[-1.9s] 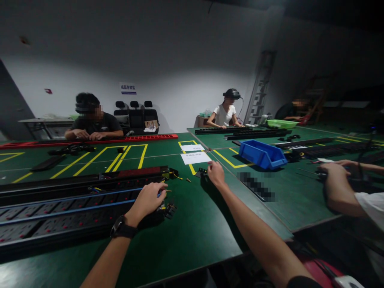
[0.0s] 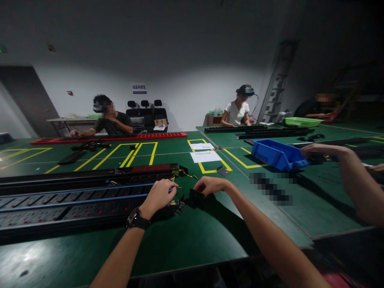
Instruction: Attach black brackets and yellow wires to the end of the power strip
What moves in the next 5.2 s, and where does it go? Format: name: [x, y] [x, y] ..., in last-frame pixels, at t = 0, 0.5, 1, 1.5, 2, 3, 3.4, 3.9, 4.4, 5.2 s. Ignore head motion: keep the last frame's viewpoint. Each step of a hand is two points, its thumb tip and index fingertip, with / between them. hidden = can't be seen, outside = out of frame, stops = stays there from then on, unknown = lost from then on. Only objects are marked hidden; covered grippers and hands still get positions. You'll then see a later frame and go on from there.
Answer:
black end bracket: [196, 196] [190, 189] [182, 192] [180, 189] stops
short yellow wire: hidden hidden hidden hidden hidden [189, 175] [190, 176] [188, 177] [179, 183] [175, 176]
left hand: [176, 187]/[179, 188] [176, 187]/[179, 188] [175, 188]/[178, 188] [175, 185]/[175, 185] [183, 188]/[178, 185] [165, 177]/[164, 184] [165, 180]/[164, 185] [173, 181]/[174, 180] [179, 185]/[179, 187] [168, 174]/[167, 175]
right hand: [203, 200]/[194, 197] [196, 192]/[188, 187] [184, 196]/[184, 192] [180, 196]/[180, 190] [182, 195]/[180, 191] [184, 189]/[181, 185] [197, 177]/[196, 172] [191, 174]/[190, 172] [179, 184]/[179, 179] [182, 181]/[175, 175]

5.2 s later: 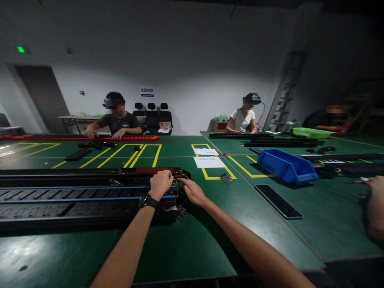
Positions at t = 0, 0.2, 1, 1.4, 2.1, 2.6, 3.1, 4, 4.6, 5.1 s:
small dark gray plate: [226, 178] [226, 178] [226, 178] [226, 178] [220, 178] [213, 176] [192, 182] [183, 184] [179, 182] [180, 184]
left hand: [171, 177]/[170, 178] [171, 178]/[170, 179] [175, 178]/[175, 180] [175, 181]/[176, 177] [176, 181]/[176, 179] stops
right hand: [184, 186]/[178, 178] [184, 186]/[177, 178] [183, 189]/[176, 179] [185, 184]/[180, 177] [223, 178]/[221, 174] [213, 175]/[211, 173] [194, 185]/[195, 182] [185, 185]/[184, 183] [180, 185]/[177, 181] [182, 187]/[178, 182]

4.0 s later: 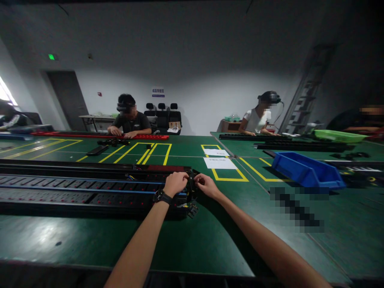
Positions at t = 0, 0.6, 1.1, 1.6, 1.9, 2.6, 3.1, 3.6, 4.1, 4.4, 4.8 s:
right hand: [196, 183]/[195, 181] [190, 183]/[187, 179] [192, 185]/[188, 180] [191, 184]/[187, 181] [193, 185]/[187, 180] [193, 185]/[187, 180] [198, 182]/[196, 172] [194, 196]/[194, 196] [194, 201]/[194, 202] [195, 203]/[193, 204] [196, 204]/[194, 205]

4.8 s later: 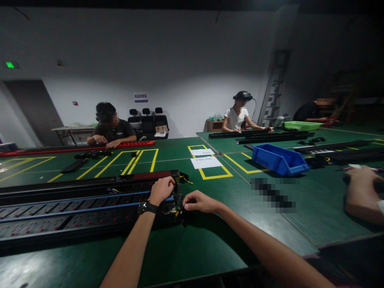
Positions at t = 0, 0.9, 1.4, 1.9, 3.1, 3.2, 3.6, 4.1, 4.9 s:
black terminal connector: [182, 210] [207, 177] [207, 178] stops
right hand: [184, 209]/[183, 209] [211, 176]/[210, 178] [210, 177]/[210, 175] [212, 180]/[211, 177] [185, 214]/[176, 209] [186, 215]/[177, 210] [186, 213]/[177, 211] [181, 213]/[174, 213] [182, 195]/[178, 199]

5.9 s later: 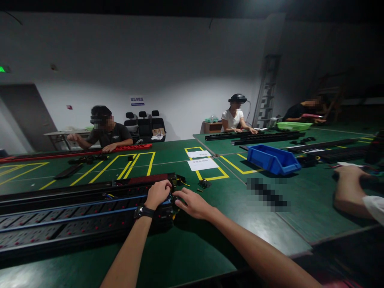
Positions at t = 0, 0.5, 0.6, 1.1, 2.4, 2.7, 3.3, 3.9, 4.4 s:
black end bracket: [175, 200] [195, 184] [203, 179] [211, 180] hidden hidden hidden [212, 185] [212, 185]
short yellow wire: hidden hidden hidden hidden [175, 189] [175, 197] [172, 197] [178, 191] [183, 188]
left hand: [168, 187]/[171, 188] [168, 187]/[171, 188] [168, 187]/[171, 188] [168, 187]/[171, 188] [170, 188]/[172, 188] [173, 197]/[173, 198] [167, 198]/[167, 201] [177, 189]/[176, 193] [184, 189]/[185, 190]
right hand: [177, 202]/[173, 196] [198, 182]/[195, 178] [204, 176]/[201, 172] [208, 175]/[209, 170] [206, 178]/[208, 177] [202, 179]/[202, 177] [200, 180]/[200, 178] [185, 192]/[183, 184] [181, 193]/[184, 199]

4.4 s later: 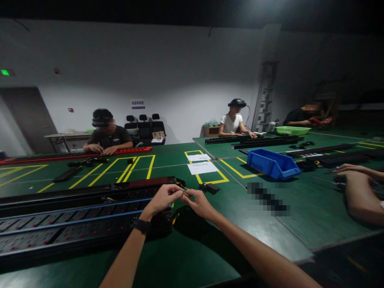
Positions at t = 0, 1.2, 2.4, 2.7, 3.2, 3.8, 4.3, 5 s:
small dark gray plate: hidden hidden [176, 196] [178, 195] [201, 181] [206, 187] hidden hidden
left hand: [184, 193]/[185, 194] [166, 194]/[172, 188] [167, 193]/[173, 189] [167, 192]/[171, 191] stops
right hand: [181, 197]/[184, 202] [189, 192]/[186, 187] [176, 202]/[174, 193] [183, 195]/[179, 191] [205, 181]/[201, 178] [212, 180]/[209, 184] [207, 187]/[206, 191] [205, 188]/[205, 193]

